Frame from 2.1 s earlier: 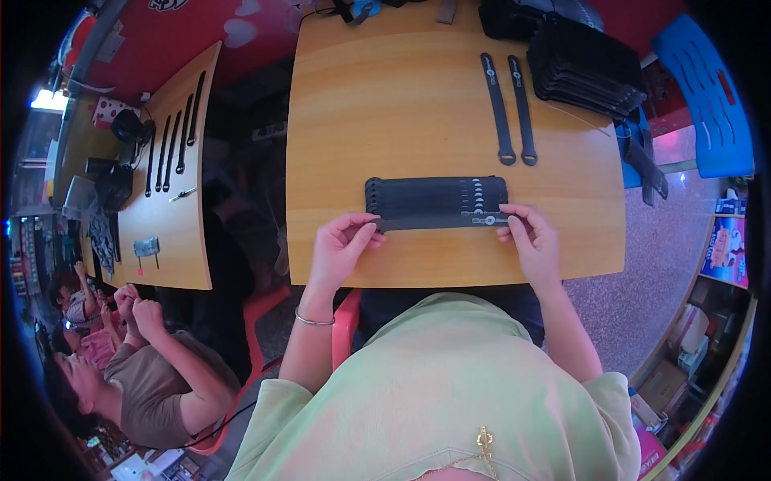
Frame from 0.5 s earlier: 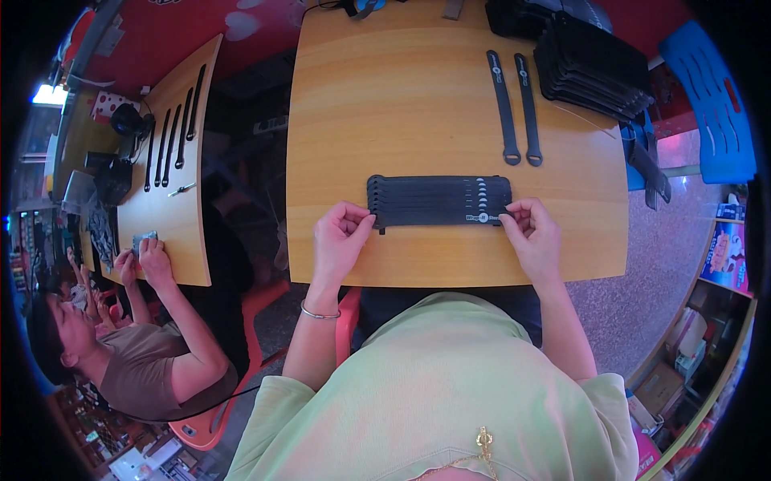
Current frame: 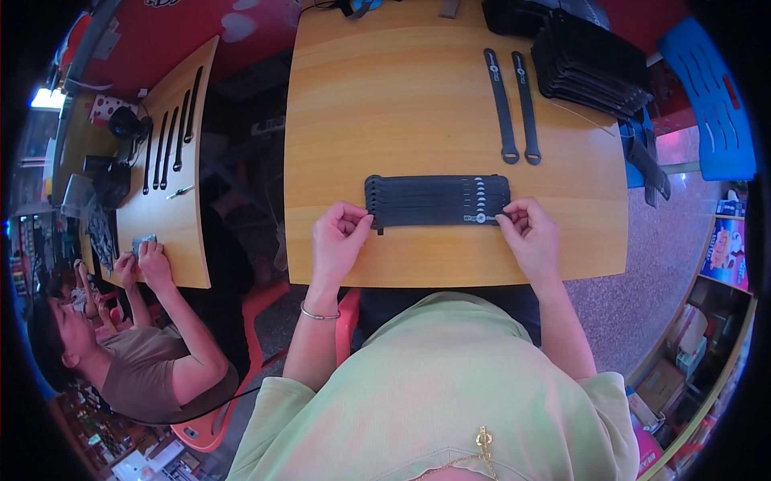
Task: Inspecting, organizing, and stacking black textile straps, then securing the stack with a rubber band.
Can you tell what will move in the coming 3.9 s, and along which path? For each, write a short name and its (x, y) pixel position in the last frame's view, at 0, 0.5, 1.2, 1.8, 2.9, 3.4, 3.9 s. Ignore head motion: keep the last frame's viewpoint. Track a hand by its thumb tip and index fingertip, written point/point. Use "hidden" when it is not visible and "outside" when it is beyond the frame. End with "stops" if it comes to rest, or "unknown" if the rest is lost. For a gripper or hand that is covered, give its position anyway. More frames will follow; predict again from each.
right hand: (503, 214)/(512, 208) (503, 215)/(512, 210) (503, 215)/(513, 210) (503, 214)/(513, 209) (503, 212)/(517, 204) (504, 213)/(520, 204) (519, 196)/(526, 190)

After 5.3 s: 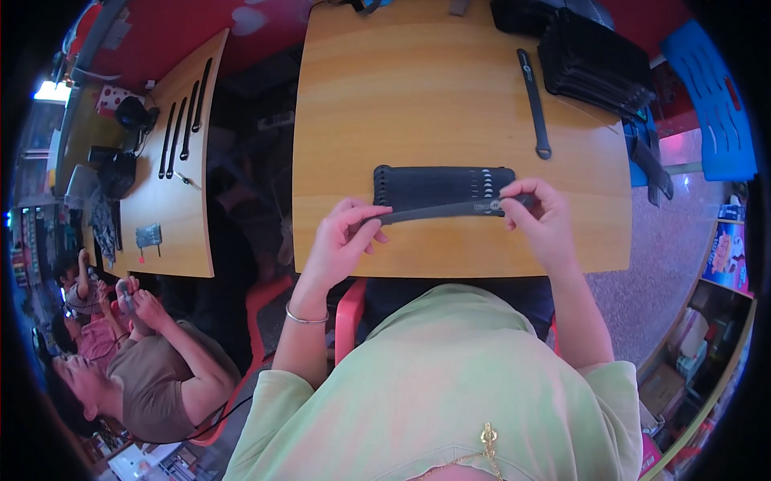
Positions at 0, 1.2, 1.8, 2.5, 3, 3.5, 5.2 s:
left hand: (381, 221)/(391, 211) (379, 211)/(374, 210) stops
right hand: (507, 201)/(507, 192) (514, 213)/(517, 204) (514, 214)/(516, 205) (513, 214)/(516, 205) (512, 214)/(516, 206) (512, 215)/(516, 207) (510, 211)/(522, 208)

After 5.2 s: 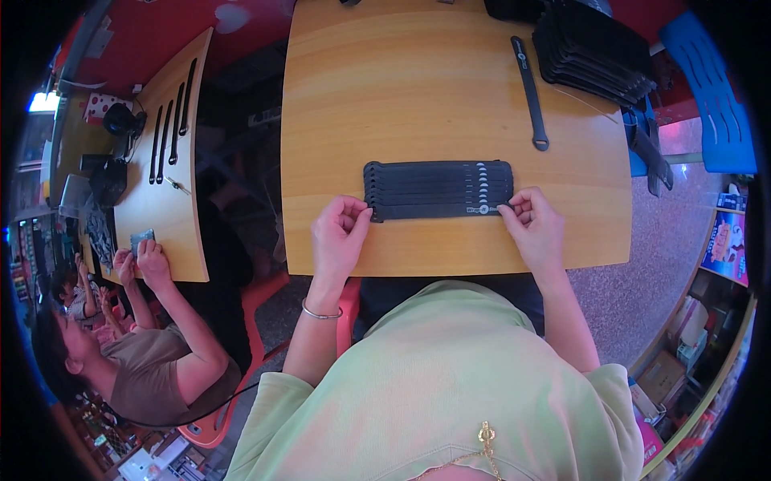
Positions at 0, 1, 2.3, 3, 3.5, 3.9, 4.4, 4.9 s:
black strap with white logo: (531, 93) (531, 93) (531, 93) (530, 83) (521, 110) (510, 174) (499, 236) (469, 251)
right hand: (507, 205)/(519, 201) (504, 206)/(518, 203) (476, 239)/(471, 215) (540, 121)/(543, 109) (522, 130)/(530, 103) (464, 206)/(461, 198) (511, 225)/(514, 218) (506, 238)/(506, 230)

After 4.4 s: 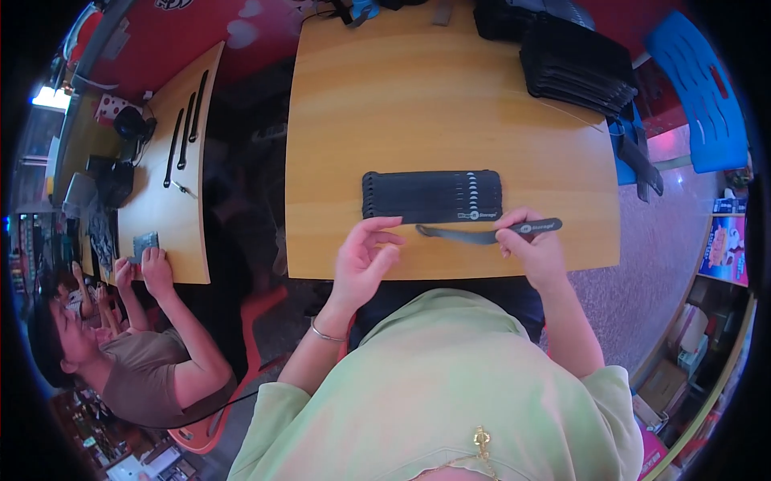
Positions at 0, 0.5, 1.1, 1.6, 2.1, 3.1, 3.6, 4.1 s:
black strap with white logo: (488, 237) (461, 251) (439, 240) (431, 224) stops
left hand: (401, 244)/(397, 218) (403, 259)/(400, 257) (380, 246)/(389, 238) (371, 224)/(368, 222) (370, 221)/(367, 219) unknown
right hand: (500, 228)/(502, 221) (496, 240)/(496, 233) (497, 232)/(490, 226) (500, 222)/(497, 214) (497, 221)/(499, 214) (498, 219)/(505, 212) (498, 217)/(506, 209) (498, 215)/(507, 206)

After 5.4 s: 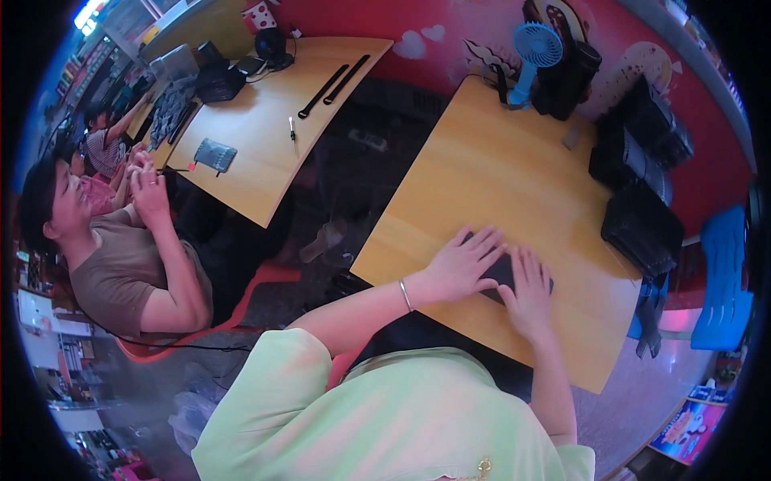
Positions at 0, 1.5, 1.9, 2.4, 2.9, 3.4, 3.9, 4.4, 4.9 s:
sheet of overlapping black straps: (502, 272) (508, 274) (484, 293) (547, 313) (554, 302) (557, 298) (571, 304) (587, 299) (587, 301)
left hand: (495, 278)/(505, 240) (502, 287)/(504, 230) (487, 259)/(482, 212) (512, 251)/(509, 264) (519, 235)/(517, 257) (525, 242)/(529, 251) (539, 280)/(544, 270) (540, 273)/(543, 264) (541, 273)/(545, 263)
right hand: (500, 286)/(520, 248) (546, 270)/(562, 260) (508, 320)/(523, 310) (601, 328)/(593, 318) (606, 313)/(588, 306) (602, 315)/(589, 308) (609, 325)/(604, 318) (621, 328)/(623, 317) (621, 329)/(623, 320)

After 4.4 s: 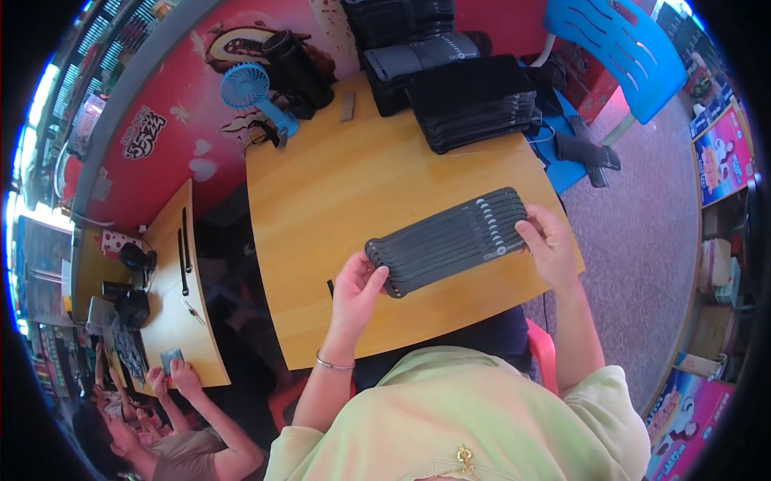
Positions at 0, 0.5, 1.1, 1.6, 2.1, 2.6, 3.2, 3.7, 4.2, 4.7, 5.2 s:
sheet of overlapping black straps: (448, 242) (448, 244) (366, 223) (367, 223) (352, 231) (357, 228) (356, 227) (356, 228) (355, 228) (355, 232) (355, 238)
small brown rectangular strip: (348, 106) (348, 106) (348, 106) (348, 142) (348, 192) (355, 219) (359, 220) (359, 221) (361, 222) (356, 225) (347, 229)
left hand: (388, 264)/(388, 252) (387, 265)/(385, 252) (328, 242)/(324, 235) (333, 244)/(317, 231) (332, 246)/(322, 231) (334, 245)/(317, 227) (333, 245)/(312, 223) (331, 245)/(309, 224) (332, 243)/(308, 223) (323, 236)/(335, 218) (320, 237)/(335, 219)
right hand: (522, 220)/(516, 208) (522, 223)/(517, 211) (428, 199)/(426, 178) (344, 122)/(350, 109) (366, 197)/(357, 185) (372, 227)/(361, 206) (379, 220)/(361, 205) (376, 223)/(360, 206) (378, 223)/(363, 206) (374, 225)/(358, 210) (371, 240)/(351, 219)

